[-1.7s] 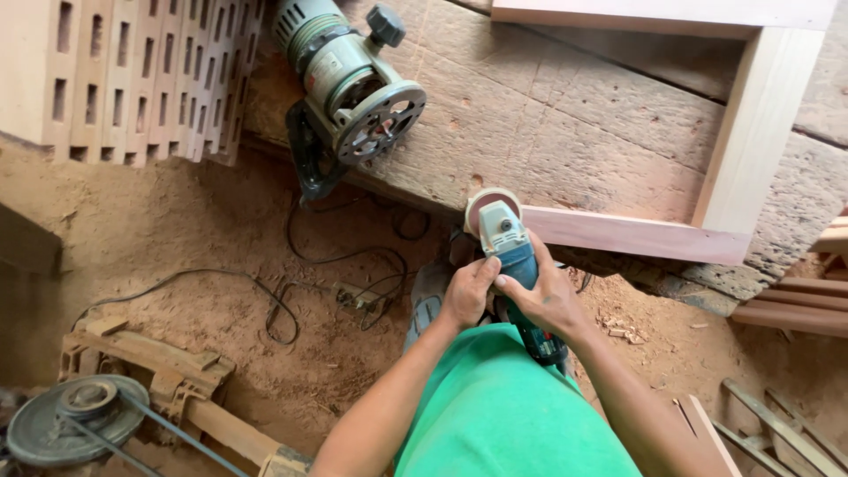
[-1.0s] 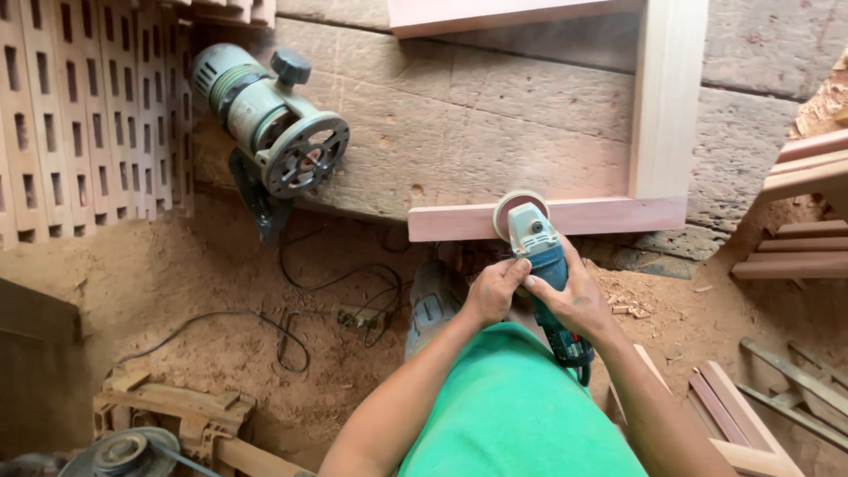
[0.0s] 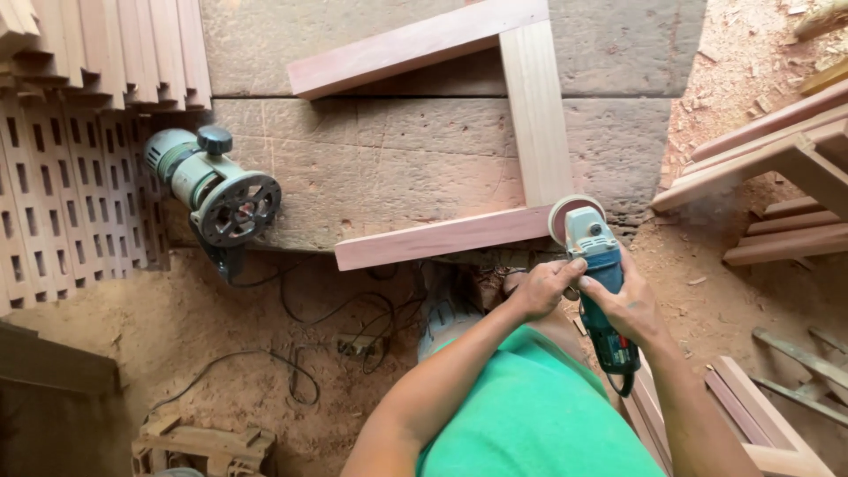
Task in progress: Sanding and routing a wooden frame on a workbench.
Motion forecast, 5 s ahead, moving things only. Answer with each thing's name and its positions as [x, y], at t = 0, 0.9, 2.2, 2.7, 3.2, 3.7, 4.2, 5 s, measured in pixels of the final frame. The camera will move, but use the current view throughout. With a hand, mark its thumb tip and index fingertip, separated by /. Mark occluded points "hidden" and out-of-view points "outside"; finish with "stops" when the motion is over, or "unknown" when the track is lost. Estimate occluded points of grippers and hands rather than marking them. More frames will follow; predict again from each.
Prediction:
blue angle grinder with sanding disc: [600, 278] [656, 313] [504, 256] [480, 263] [499, 266] [466, 276] [492, 281] [604, 265]
U-shaped wooden frame: [537, 114] [549, 146] [516, 211] stops
left hand: [585, 261]/[584, 284] [541, 221]/[505, 171] [491, 242]/[498, 262] [461, 248]/[474, 265] [475, 254]/[486, 273] [443, 267]/[462, 280] [481, 271]/[490, 286] [590, 245]/[582, 268]
right hand: [576, 283]/[603, 240] [630, 329]/[652, 315] [475, 267]/[498, 230] [450, 278]/[471, 236] [490, 270]/[507, 244] [454, 288]/[472, 238] [467, 292]/[490, 243] [584, 268]/[607, 223]

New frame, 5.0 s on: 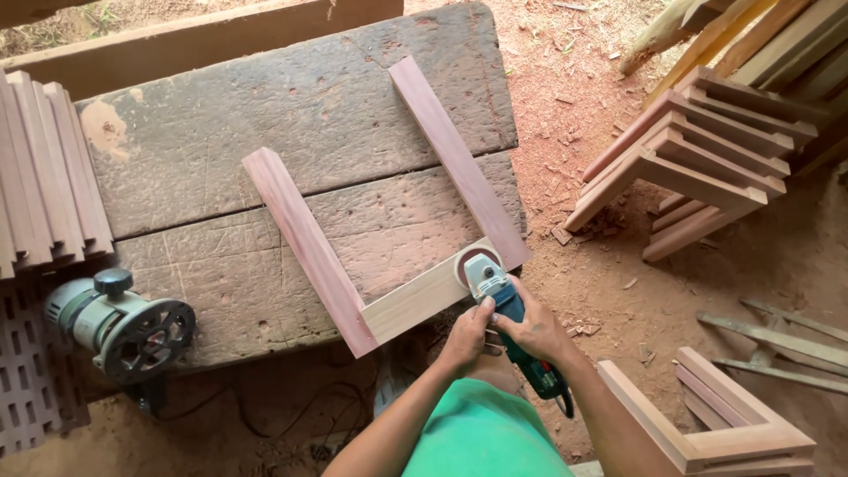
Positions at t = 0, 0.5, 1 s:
blue angle grinder with sanding disc: [509, 313] [614, 298] [610, 406]
left hand: [494, 298]/[500, 319] [567, 334]/[556, 300] [515, 440]/[534, 419]
right hand: [486, 320]/[498, 276] [589, 291]/[608, 273] [624, 406]/[630, 373]

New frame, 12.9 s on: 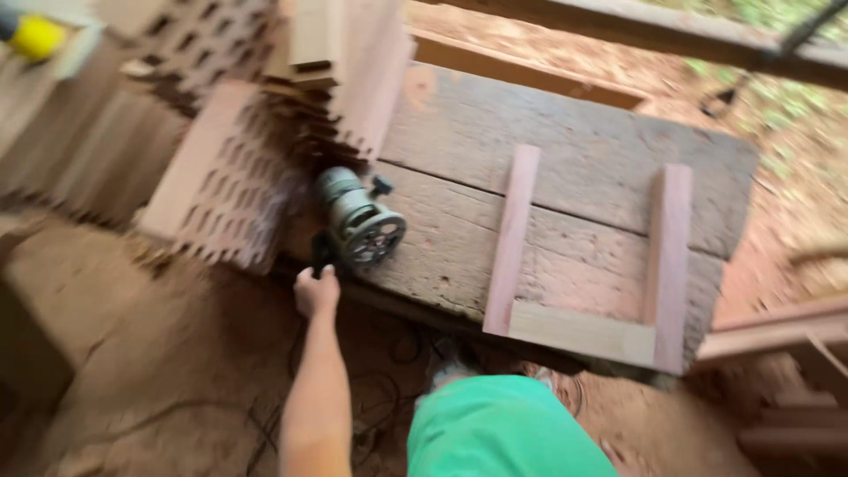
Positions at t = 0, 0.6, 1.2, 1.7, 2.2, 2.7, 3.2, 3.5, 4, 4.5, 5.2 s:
green-gray wood router: [355, 221] [377, 206] [394, 214] [433, 242] [470, 228] [463, 249] [452, 273] [481, 290] [540, 291] [551, 284] [554, 288]
left hand: [327, 268]/[312, 270] [345, 263]/[333, 266] [371, 252]/[374, 257] [431, 291]/[417, 264] [449, 296]/[464, 280] [410, 219]/[423, 228] [443, 231]/[444, 234] [468, 236]/[466, 240] [546, 234]/[540, 234] [561, 226]/[555, 232] [556, 226]/[553, 234]
right hand: [593, 448]/[594, 450] [570, 476]/outside [590, 428]/[592, 428] [463, 296]/[461, 276] [465, 264]/[467, 258] [481, 301]/[482, 277] [478, 336]/[481, 303] [499, 364]/[512, 333] [536, 359]/[551, 338] [532, 343]/[544, 341] [534, 351]/[543, 349]

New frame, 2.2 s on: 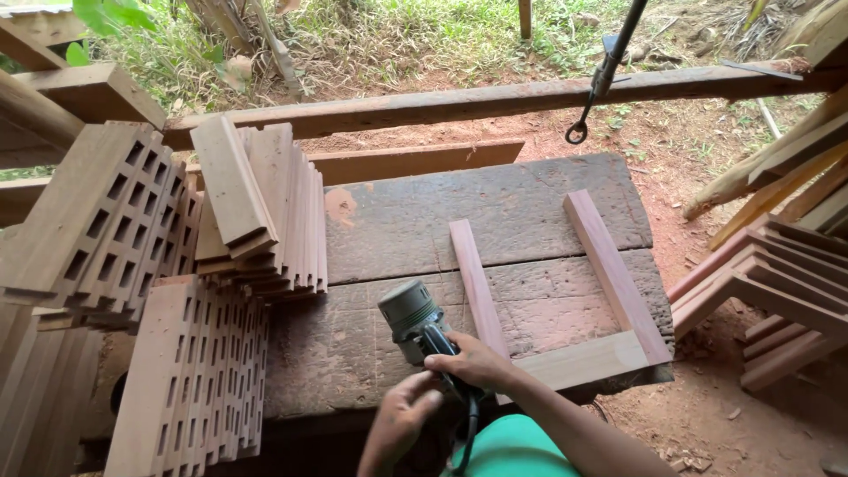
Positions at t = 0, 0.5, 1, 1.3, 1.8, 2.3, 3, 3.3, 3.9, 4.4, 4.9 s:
green-gray wood router: [423, 327] [426, 348] [426, 368] [459, 371] [509, 343] [514, 331] [519, 335] [518, 341] [515, 343] [510, 343] [498, 331]
left hand: [434, 400]/[440, 375] [364, 332]/[380, 332] [399, 328]/[402, 328] [424, 324]/[424, 327] [488, 291]/[483, 293] [496, 277]/[494, 284] [492, 280]/[494, 288] [491, 283]/[494, 291] [490, 285]/[494, 295] [486, 284]/[488, 294] [432, 345]/[436, 342]
right hand: [434, 364]/[433, 354] [464, 389]/[455, 363] [478, 424]/[465, 389] [510, 439]/[506, 401] [538, 408]/[540, 381] [528, 396]/[536, 387] [533, 402]/[539, 396] [533, 408]/[539, 399] [527, 407]/[535, 397] [527, 409]/[530, 404] [512, 398]/[514, 391]

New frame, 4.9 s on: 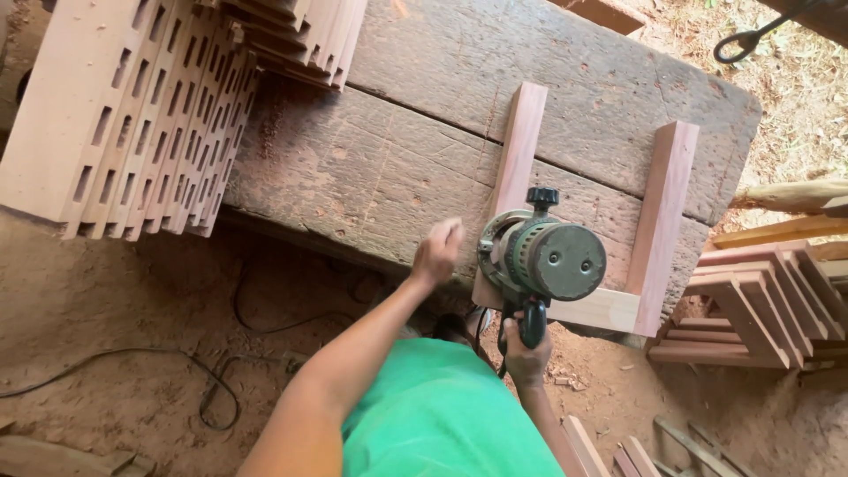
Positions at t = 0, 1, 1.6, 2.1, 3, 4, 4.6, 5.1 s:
U-shaped wooden frame: [586, 307] [578, 310] [577, 309] [561, 305] [561, 305] [554, 304] [578, 303] [575, 304]
green-gray wood router: [541, 258] [552, 212] [565, 170] [574, 137] [594, 75] [571, 94] [546, 213] [537, 227]
left hand: [465, 229]/[467, 224] [488, 308]/[480, 258] [490, 309]/[482, 258] [491, 310]/[484, 258] [495, 308]/[487, 257] [491, 308]/[483, 259] [487, 304]/[478, 256] [482, 298]/[476, 260]
right hand: [508, 321]/[515, 317] [520, 276]/[524, 272] [534, 238]/[539, 234] [542, 209]/[548, 205] [564, 148]/[572, 140] [542, 167]/[550, 156] [517, 285]/[522, 276] [508, 297]/[513, 288]

